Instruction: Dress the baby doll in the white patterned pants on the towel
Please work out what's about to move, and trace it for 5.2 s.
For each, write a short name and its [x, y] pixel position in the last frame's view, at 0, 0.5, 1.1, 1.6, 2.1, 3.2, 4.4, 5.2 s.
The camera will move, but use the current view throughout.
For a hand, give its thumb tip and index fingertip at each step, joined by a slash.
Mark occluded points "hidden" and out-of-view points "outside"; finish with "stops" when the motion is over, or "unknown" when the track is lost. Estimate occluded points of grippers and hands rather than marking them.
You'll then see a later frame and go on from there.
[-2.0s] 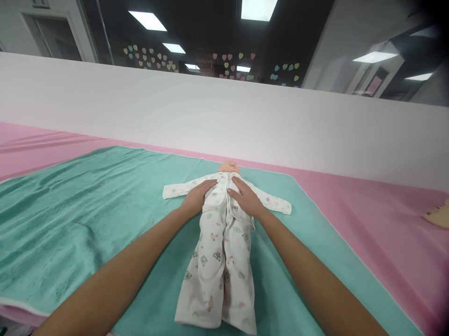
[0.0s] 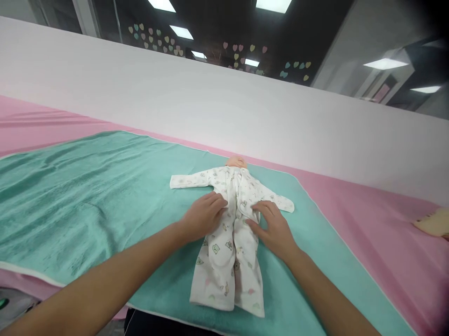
left hand: [223, 208]/[225, 211] [231, 166]/[232, 169] [232, 172]/[228, 175] [241, 166]/[240, 169] [242, 168]/[242, 170] [237, 170]/[239, 168] [236, 169]/[237, 172] [242, 177]/[237, 180]
right hand: [249, 220]/[250, 214] [247, 185]/[249, 188] [244, 166]/[244, 170] [250, 168]/[248, 172] [246, 169]/[243, 170] [243, 175]/[243, 174] [240, 178]/[244, 183] [242, 178]/[242, 181]

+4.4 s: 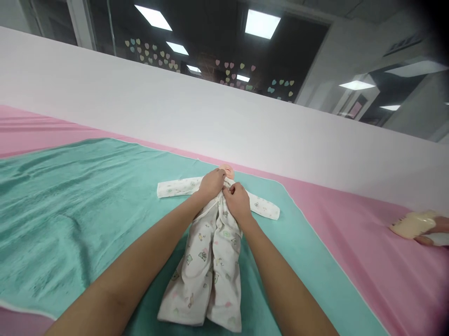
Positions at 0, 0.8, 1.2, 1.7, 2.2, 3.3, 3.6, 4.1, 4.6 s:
left hand: [223, 178]/[224, 181] [227, 187]/[223, 190] [225, 186]/[226, 187] [226, 186]/[226, 187] [225, 185]/[226, 189] [224, 191]/[227, 188] [225, 190]/[227, 186] [225, 190]/[224, 194] [219, 188]/[228, 188]

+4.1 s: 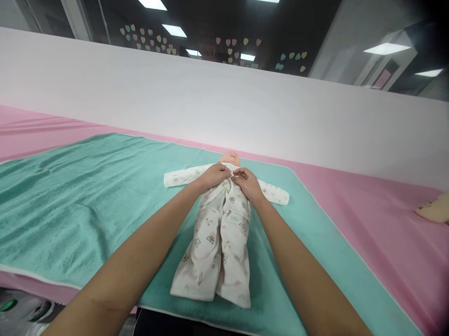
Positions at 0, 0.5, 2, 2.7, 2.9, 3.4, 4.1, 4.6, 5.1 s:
left hand: [230, 175]/[229, 179] [224, 174]/[233, 173] [231, 185]/[229, 191] [231, 186]/[230, 190] [231, 186]/[229, 190] [230, 189]/[225, 194] [229, 189]/[228, 193] [187, 183]/[189, 175] [168, 174]/[168, 171]
right hand: [233, 178]/[234, 174] [232, 178]/[233, 174] [233, 190]/[235, 190] [231, 192]/[235, 193] [230, 193]/[231, 193] [232, 193]/[232, 193] [232, 191]/[234, 190] [273, 200]/[274, 194] [285, 198]/[286, 194]

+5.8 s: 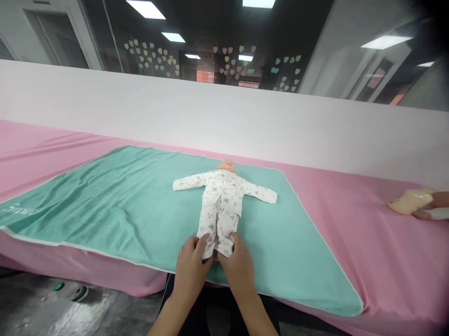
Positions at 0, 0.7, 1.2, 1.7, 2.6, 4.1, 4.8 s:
left hand: [208, 252]/[208, 237] [203, 260]/[213, 249] [233, 264]/[239, 246] [215, 262]/[228, 252] [216, 236]/[222, 240] [202, 187]/[206, 187] [181, 181]/[178, 181]
right hand: [222, 250]/[229, 234] [238, 263]/[229, 243] [250, 261]/[245, 258] [239, 279]/[234, 282] [228, 264]/[223, 244] [229, 179]/[229, 172] [271, 193]/[273, 194]

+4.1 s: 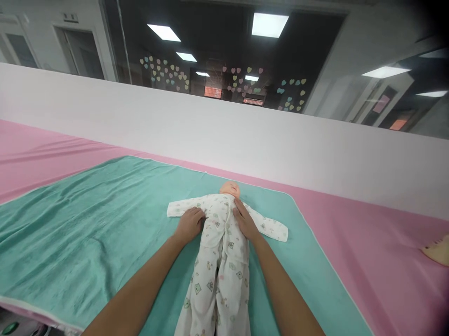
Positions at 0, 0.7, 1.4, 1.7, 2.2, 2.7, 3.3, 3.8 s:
left hand: [201, 217]/[206, 217] [177, 206]/[174, 204] [191, 203]/[192, 197] [193, 204]/[195, 200] [194, 205]/[195, 201] [193, 206]/[194, 200] [182, 212]/[181, 205] [186, 257]/[189, 235]
right hand: [234, 210]/[234, 199] [283, 228]/[285, 228] [253, 208]/[250, 203] [232, 195]/[227, 195] [235, 200]/[231, 201] [243, 205]/[240, 201] [289, 237]/[291, 231] [275, 270]/[275, 248]

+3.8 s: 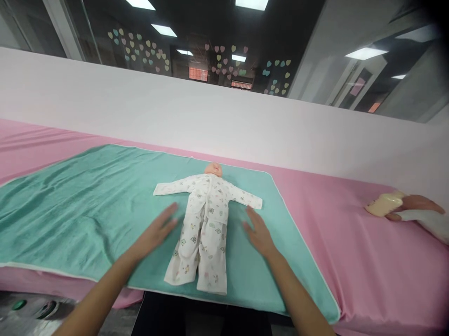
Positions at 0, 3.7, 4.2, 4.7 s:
white garment with teal print: hidden hidden [197, 296] [311, 254]
right hand: [246, 225]/[247, 211] outside/[185, 268] [191, 328]/[200, 280] [320, 232]/[321, 221]

